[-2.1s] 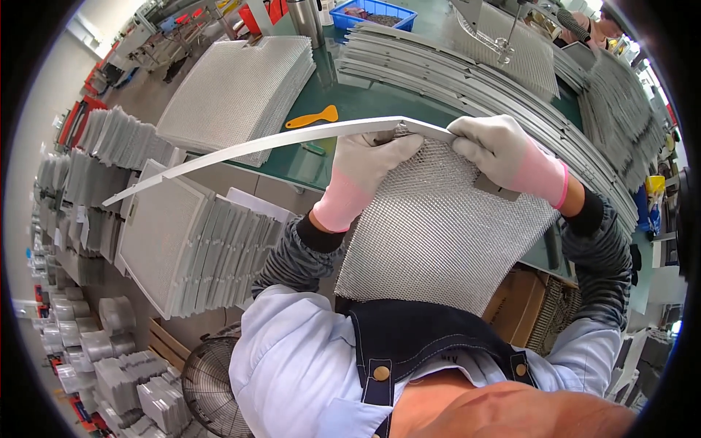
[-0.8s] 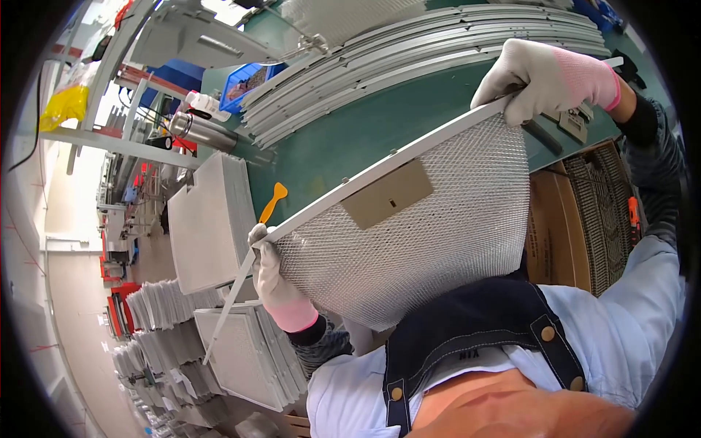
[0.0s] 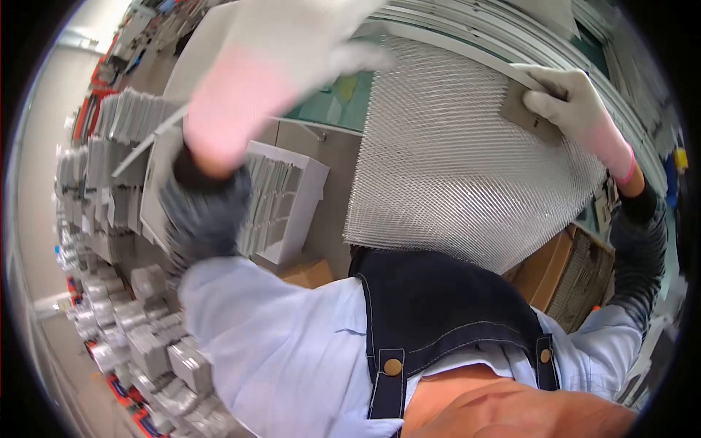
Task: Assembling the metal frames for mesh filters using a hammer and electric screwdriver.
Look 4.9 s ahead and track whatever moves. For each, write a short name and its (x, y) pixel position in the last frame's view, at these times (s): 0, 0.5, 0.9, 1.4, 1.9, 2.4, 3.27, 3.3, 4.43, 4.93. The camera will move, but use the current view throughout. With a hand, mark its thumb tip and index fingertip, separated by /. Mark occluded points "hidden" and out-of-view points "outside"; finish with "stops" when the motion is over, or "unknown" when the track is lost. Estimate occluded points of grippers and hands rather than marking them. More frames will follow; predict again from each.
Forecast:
metal mesh filter with aluminium frame: (460, 159) (479, 148) (440, 168) (471, 175) (482, 157) (465, 147) (463, 157) (462, 159) (458, 169) (453, 100)
left hand: (376, 38)/(367, 17) (388, 168)/(389, 163) (356, 162)/(359, 165) (380, 139)/(390, 141) (374, 138)/(381, 133) (370, 130)/(378, 132) (379, 130)/(386, 132) (379, 131)/(387, 132) (379, 133)/(383, 139) (305, 133)/(304, 121)
right hand: (530, 97)/(514, 74) (534, 82)/(522, 62) (455, 86)/(459, 91) (558, 154)/(554, 162) (576, 135)/(569, 137) (546, 113)/(543, 114) (556, 121)/(552, 116) (555, 124)/(552, 118) (526, 205)/(515, 203) (545, 197)/(537, 191)

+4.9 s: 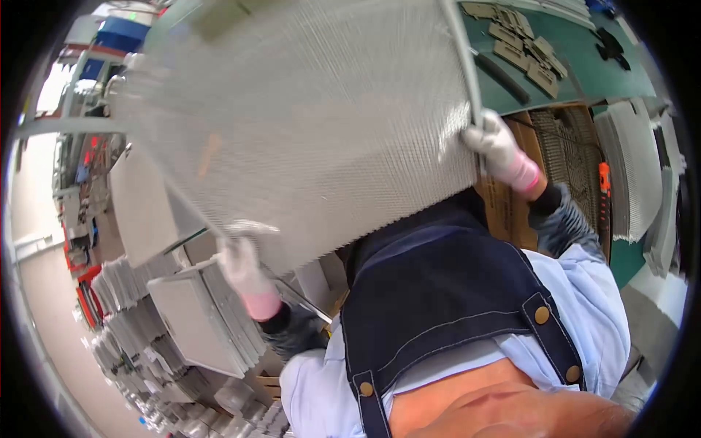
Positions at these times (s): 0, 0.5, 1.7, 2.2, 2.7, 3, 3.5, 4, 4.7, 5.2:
metal mesh filter with aluminium frame: (312, 126) (275, 130) (296, 220) (301, 201) (315, 192) (321, 183) (336, 163) (195, 135) (450, 144) (438, 131)
left hand: (240, 241)/(234, 231) (382, 238)/(383, 208) (268, 136)/(257, 128) (273, 137)/(267, 135) (305, 124)/(283, 143) (311, 121)/(292, 131) (301, 126)/(276, 95) (204, 236)/(194, 233) (380, 64)/(362, 54) (378, 157)/(395, 102)
right hand: (463, 132)/(453, 130) (425, 2)/outside (317, 110)/(308, 110) (320, 118)/(318, 107) (362, 97)/(368, 92) (369, 81)/(367, 85) (405, 59)/(406, 56) outside (437, 52)/(440, 36) (376, 58)/(378, 49)

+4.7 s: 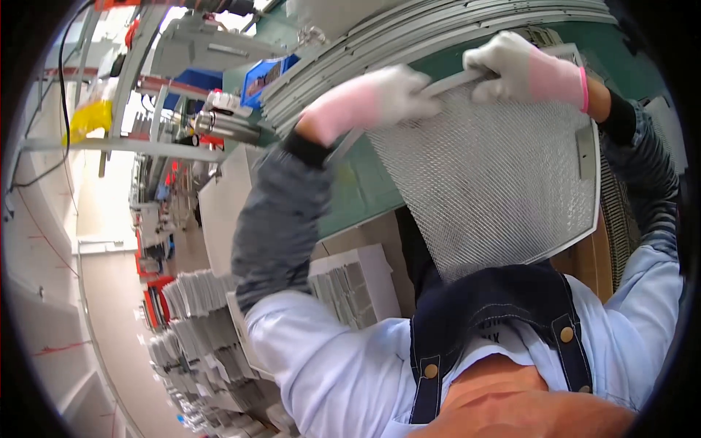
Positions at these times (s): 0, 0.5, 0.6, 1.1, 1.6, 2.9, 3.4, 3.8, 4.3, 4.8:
metal mesh filter with aluminium frame: (498, 170) (489, 160) (490, 164) (453, 170) (407, 135) (367, 136) (392, 209) (396, 188) (435, 204) (412, 197)
left hand: (433, 105)/(418, 97) (440, 186)/(448, 137) (452, 199)/(461, 161) (344, 150)/(334, 133) (276, 153)/(287, 130) (259, 182)/(264, 187) (302, 214)/(301, 224) unknown
right hand: (478, 88)/(478, 73) (431, 99)/(432, 89) (432, 105)/(431, 95) (430, 143)/(397, 112) (484, 115)/(473, 102) (474, 95)/(474, 102) (456, 85)/(448, 85) (522, 151)/(510, 119) (496, 89)/(463, 71) (487, 80)/(458, 73)

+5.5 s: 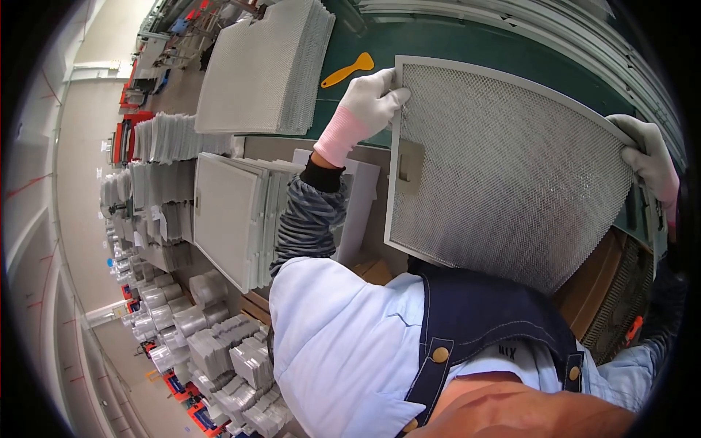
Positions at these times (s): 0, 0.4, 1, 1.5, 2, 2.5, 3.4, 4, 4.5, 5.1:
metal mesh filter with aluminium frame: (498, 170) (504, 172) (493, 174) (502, 175) (494, 184) (407, 201) (535, 67) (496, 189) (539, 211) (532, 180)
left hand: (407, 91)/(405, 83) (403, 84)/(399, 86) (384, 59)/(375, 34) (439, 156)/(424, 116) (437, 49)/outside (362, 121)/(360, 114) (385, 38)/(387, 49) (386, 113)/(368, 79) (373, 116)/(406, 74) (395, 98)/(422, 70)
right hand: (627, 152)/(604, 118) (625, 151)/(603, 115) (609, 134)/(595, 110) (616, 145)/(602, 130) (599, 132)/(577, 105) (537, 271)/(544, 211) (663, 135)/(655, 114) (627, 138)/(622, 142) (671, 161)/(654, 95) (657, 119)/(625, 78)

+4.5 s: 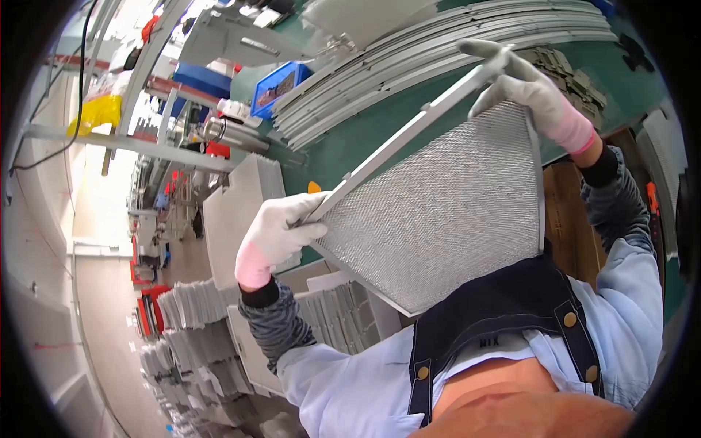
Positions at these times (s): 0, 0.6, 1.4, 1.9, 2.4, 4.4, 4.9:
metal mesh filter with aluminium frame: (444, 214) (432, 199) (442, 199) (449, 187) (442, 204) (436, 200) (441, 194)
left hand: (320, 228)/(326, 191) (328, 209)/(335, 181) (394, 156)/(388, 156) (422, 149)/(414, 146) (417, 153)/(409, 148) (405, 232)/(394, 237) (392, 236)/(387, 234)
right hand: (501, 75)/(464, 49) (475, 62)/(443, 65) (470, 123)/(461, 71) (492, 95)/(492, 68) (476, 104)/(468, 91) (527, 125)/(516, 126) (545, 136)/(544, 101)

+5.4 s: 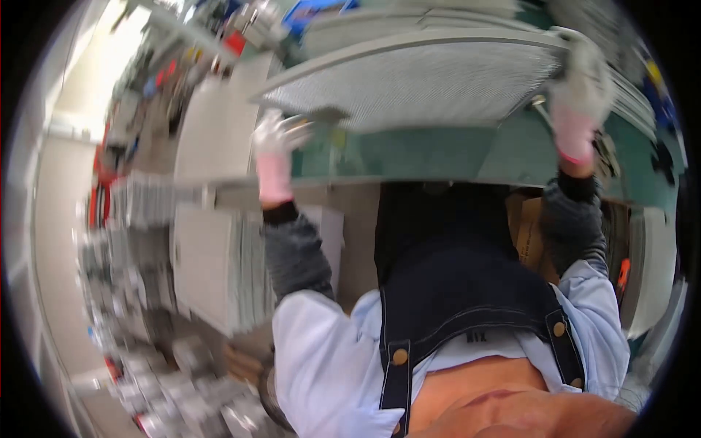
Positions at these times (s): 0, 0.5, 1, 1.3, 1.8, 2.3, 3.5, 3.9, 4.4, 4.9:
metal mesh filter with aluminium frame: (422, 82) (414, 34) (408, 19) (404, 44) (397, 107) (393, 142) (359, 123) (396, 80) (378, 111) (378, 126)
left hand: (308, 132)/(302, 123) (529, 42)/(511, 6) (491, 15)/outside (336, 21)/outside unknown
right hand: (563, 62)/(566, 36) (541, 32)/(520, 24) (525, 118)/(530, 115) (545, 133)/(552, 119) (461, 86)/(443, 96) (472, 118)/(461, 118) (506, 143)/(499, 140) (522, 140)/(520, 135) (469, 100)/(462, 93) (478, 106)/(460, 99)

